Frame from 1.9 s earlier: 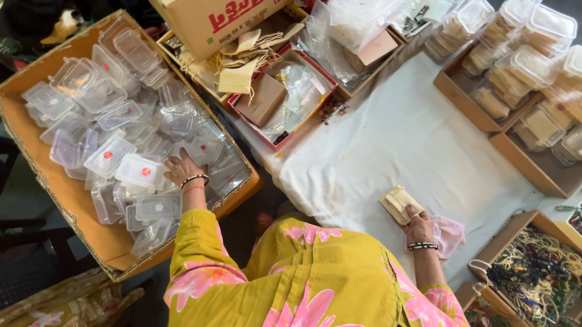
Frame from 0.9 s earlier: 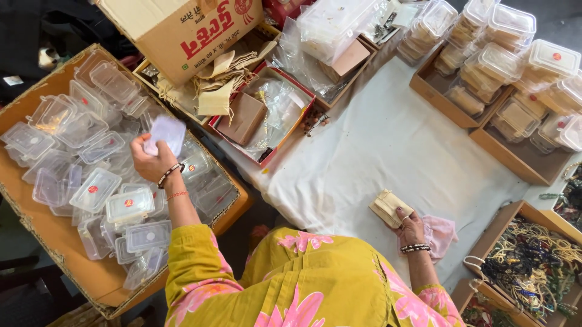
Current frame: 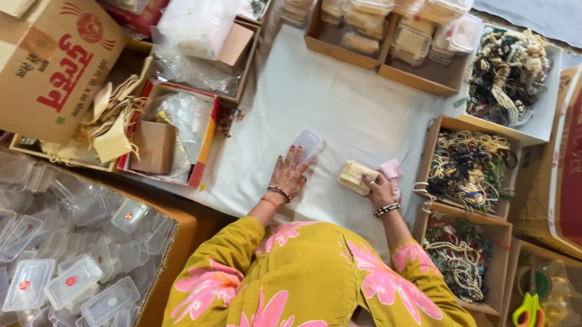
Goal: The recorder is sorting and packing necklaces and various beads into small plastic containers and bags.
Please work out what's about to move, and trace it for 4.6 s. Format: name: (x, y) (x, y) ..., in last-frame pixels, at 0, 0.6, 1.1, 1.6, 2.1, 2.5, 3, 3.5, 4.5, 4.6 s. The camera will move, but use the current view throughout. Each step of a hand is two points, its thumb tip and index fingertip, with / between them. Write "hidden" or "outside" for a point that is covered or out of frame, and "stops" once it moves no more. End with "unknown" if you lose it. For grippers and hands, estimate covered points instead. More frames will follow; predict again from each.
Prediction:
small clear plastic container with hinged lid: (306, 148) (306, 148) (310, 156) (316, 167) (308, 166) (310, 169) (309, 168) (307, 146) (317, 152) (319, 151)
folded beige cloth pouch: (357, 177) (355, 180) (359, 178) (342, 187) (323, 191) (321, 196) (325, 194) (342, 170) (313, 163) (316, 163)
left hand: (303, 179)/(313, 157) (310, 176)/(308, 152) (310, 177)/(308, 161) (305, 170)/(305, 162) (308, 159)/(303, 152) (307, 167)/(309, 142) (296, 172)/(312, 141) (293, 137)/(292, 138) (304, 136)/(306, 138) (305, 134)/(308, 135)
right hand: (365, 176)/(366, 172) (361, 176)/(360, 170) (365, 175)/(364, 170) (351, 171)/(342, 171) (328, 174)/(328, 169) (324, 178)/(322, 171) (329, 175)/(330, 173) (346, 169)/(353, 162) (320, 163)/(340, 155) (321, 160)/(331, 154)

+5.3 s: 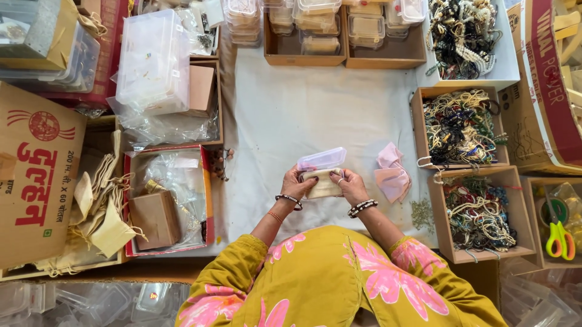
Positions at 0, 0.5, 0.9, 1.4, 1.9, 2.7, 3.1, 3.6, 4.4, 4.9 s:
folded beige cloth pouch: (323, 183) (322, 180) (321, 175) (321, 178) (315, 174) (321, 177) (316, 177) (319, 175) stops
left hand: (317, 179)/(316, 169) (315, 177)/(312, 160) (316, 182)/(309, 165) (305, 180)/(306, 160) (282, 160)/(302, 156) (303, 179)/(306, 160) (292, 165)/(304, 157) (290, 164)/(301, 153) (297, 165)/(302, 147) (296, 161)/(302, 158)
right hand: (332, 174)/(331, 174) (335, 173)/(335, 166) (334, 172)/(338, 155) (347, 169)/(338, 162) (348, 169)/(339, 154) (339, 182)/(337, 160) (342, 171)/(335, 158) (346, 176)/(339, 156) (335, 178)/(338, 156) (327, 186)/(331, 163)

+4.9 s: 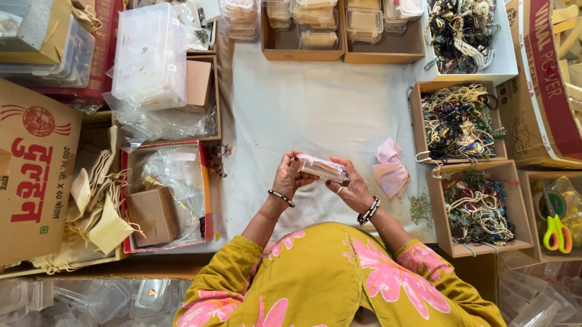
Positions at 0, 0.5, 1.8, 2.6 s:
left hand: (296, 157)/(302, 155) (300, 160)/(310, 157) (306, 169)/(313, 163) (296, 159)/(301, 149)

